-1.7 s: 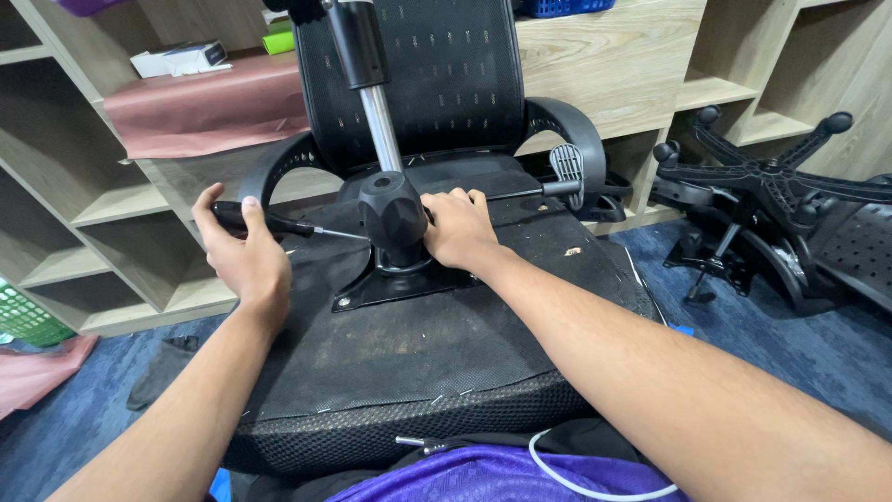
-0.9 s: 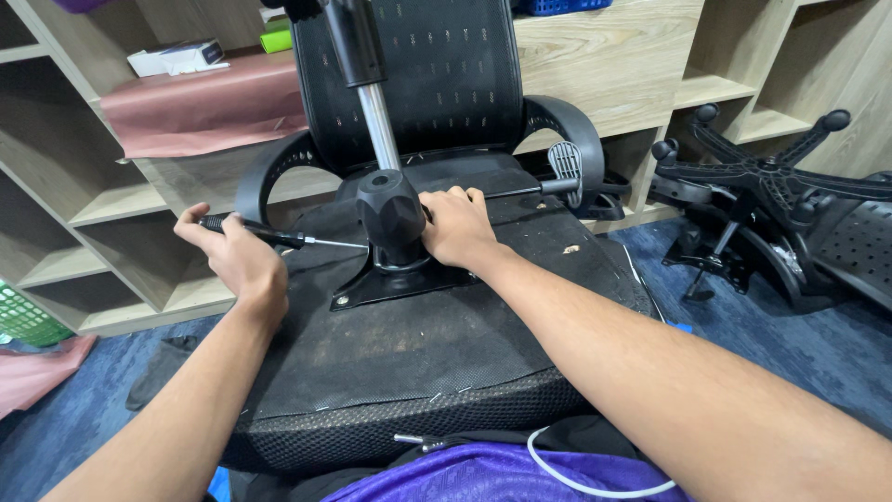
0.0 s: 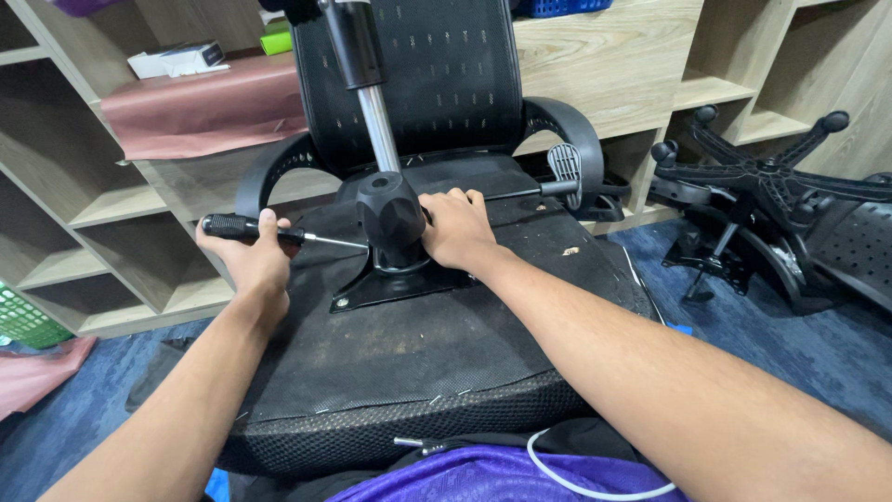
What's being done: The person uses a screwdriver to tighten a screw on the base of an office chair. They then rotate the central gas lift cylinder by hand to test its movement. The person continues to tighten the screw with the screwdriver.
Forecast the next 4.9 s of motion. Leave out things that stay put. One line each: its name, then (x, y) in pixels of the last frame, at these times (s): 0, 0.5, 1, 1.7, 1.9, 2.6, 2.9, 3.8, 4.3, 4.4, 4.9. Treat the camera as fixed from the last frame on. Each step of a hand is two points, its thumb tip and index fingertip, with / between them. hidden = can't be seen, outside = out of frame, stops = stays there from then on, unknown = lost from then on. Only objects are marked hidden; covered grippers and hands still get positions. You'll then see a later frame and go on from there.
left hand: (271, 217)/(207, 218) (264, 211)/(189, 196) (261, 209)/(205, 188) (264, 214)/(206, 200) (250, 219)/(210, 203) (251, 215)/(210, 195) (248, 204)/(213, 195) (237, 221)/(205, 201) (237, 224)/(214, 208) (238, 218)/(210, 205) (246, 224)/(211, 205)

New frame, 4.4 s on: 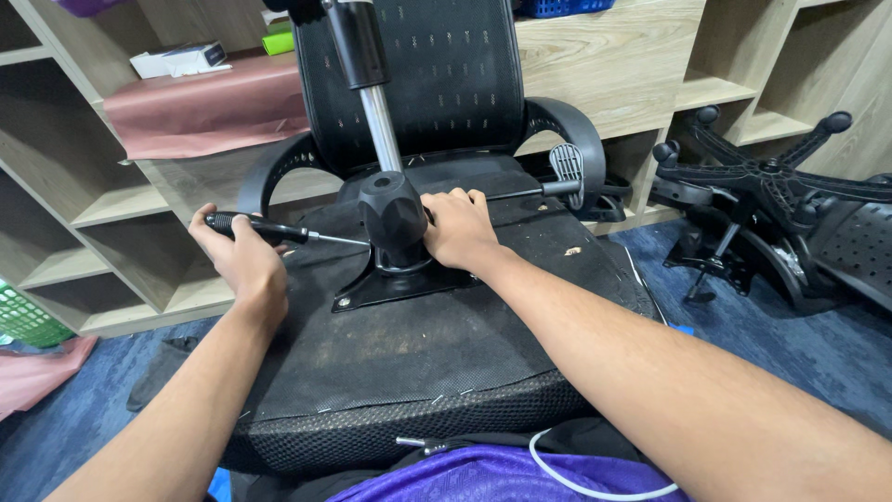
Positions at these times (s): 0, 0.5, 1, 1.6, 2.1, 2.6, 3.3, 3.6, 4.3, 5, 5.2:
left hand: (239, 217)/(211, 204) (247, 223)/(212, 203) (240, 223)/(209, 207) (241, 226)/(205, 201) (256, 218)/(219, 210) (269, 214)/(220, 201) (259, 209)/(225, 209) (246, 224)/(224, 219) (252, 223)/(223, 213) (248, 211)/(230, 211) (240, 220)/(224, 213)

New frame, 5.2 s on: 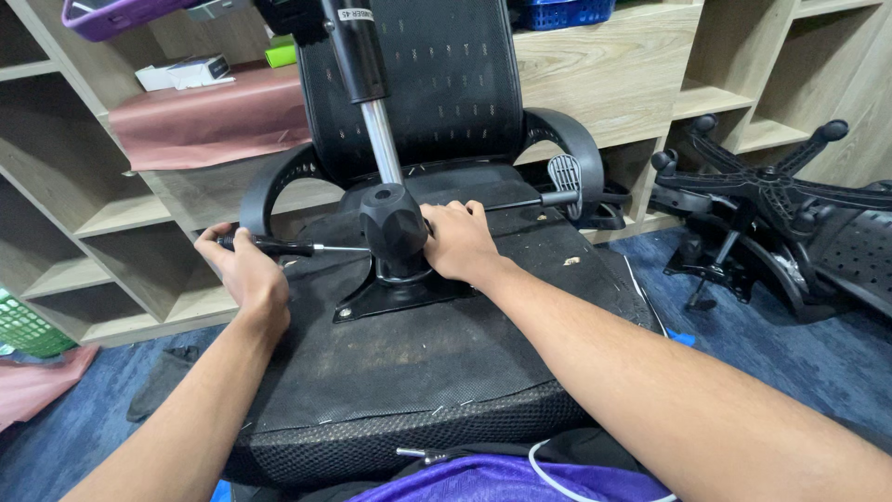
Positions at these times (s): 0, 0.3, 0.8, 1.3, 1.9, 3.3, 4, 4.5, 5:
black-handled screwdriver: (286, 248) (286, 243) (289, 250) (290, 252) (289, 250) (291, 250) (292, 246) (290, 227) (338, 207)
left hand: (242, 234)/(226, 227) (252, 228)/(209, 215) (253, 245)/(217, 227) (251, 246)/(232, 235) (254, 246)/(239, 233) (224, 234)/(232, 234) (252, 243)/(235, 225) (268, 204)/(248, 205) (359, 214)/(333, 176)
right hand: (425, 235)/(420, 234) (424, 234)/(419, 232) (427, 238)/(420, 234) (425, 236)/(420, 236) (426, 237)/(418, 234) (424, 237)/(419, 236) (426, 239)/(420, 238) (424, 238)/(420, 237) (420, 169)/(417, 178)

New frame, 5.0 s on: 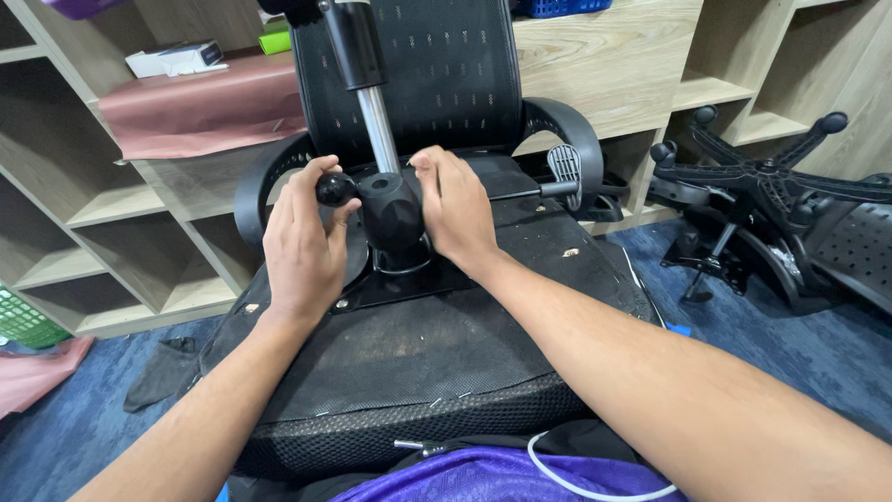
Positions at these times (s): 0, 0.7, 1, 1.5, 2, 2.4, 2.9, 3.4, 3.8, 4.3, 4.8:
black-handled screwdriver: (334, 192) (347, 179) (362, 162) (427, 145) (420, 155) (409, 146) (398, 147) (396, 137) (407, 147) stops
left hand: (356, 199)/(329, 160) (356, 204)/(311, 142) (350, 206)/(332, 177) (366, 237)/(347, 184) (420, 260)/(399, 224) (420, 259)/(393, 219) (420, 263)/(391, 217) (419, 264)/(390, 232) stops
right hand: (418, 154)/(415, 164) (337, 200)/(351, 153) (376, 156)/(394, 117) (447, 124)/(462, 94) (429, 132)/(453, 95) (421, 138)/(448, 81) (403, 144)/(417, 85) (386, 154)/(431, 81) (404, 140)/(431, 89) (422, 135)/(448, 79) (428, 137)/(445, 81)

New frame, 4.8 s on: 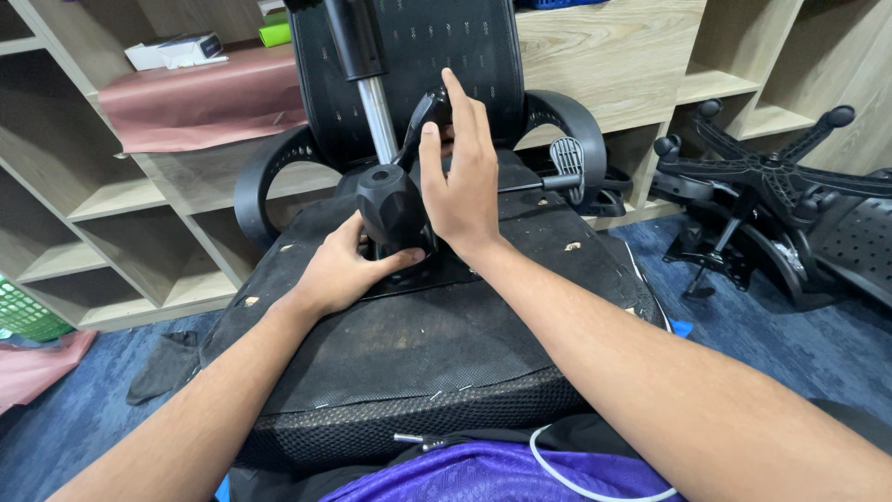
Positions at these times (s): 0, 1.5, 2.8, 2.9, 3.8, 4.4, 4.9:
black-handled screwdriver: (413, 139) (405, 135) (407, 125) (408, 125) (427, 132) (418, 122) (401, 122)
right hand: (430, 127)/(447, 69) (407, 130)/(427, 72) (425, 103)/(439, 53) (425, 104)/(438, 56) (407, 121)/(434, 69) (406, 122)/(446, 71) (400, 124)/(419, 64)

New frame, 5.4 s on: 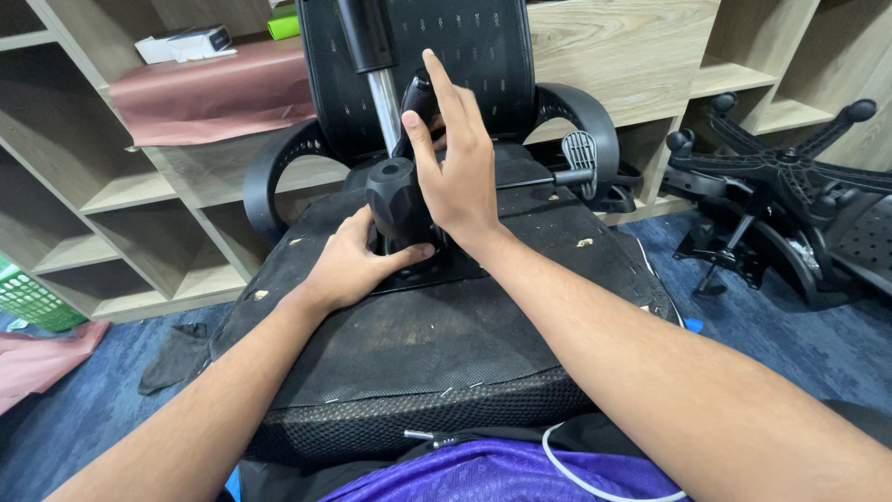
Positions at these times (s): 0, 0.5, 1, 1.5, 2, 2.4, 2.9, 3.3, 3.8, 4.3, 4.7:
black-handled screwdriver: (410, 110) (408, 119) (410, 119) (410, 113) (411, 114) (409, 117) (412, 112) (410, 114) (392, 111) (376, 121) (372, 117)
right hand: (408, 116)/(430, 54) (425, 120)/(434, 54) (416, 115)/(441, 52) (404, 115)/(428, 55) (409, 117)/(423, 58) (421, 118)/(435, 52) (419, 114)/(437, 46) (409, 118)/(426, 54) (391, 128)/(401, 59) (371, 131)/(377, 78) (376, 128)/(378, 62)

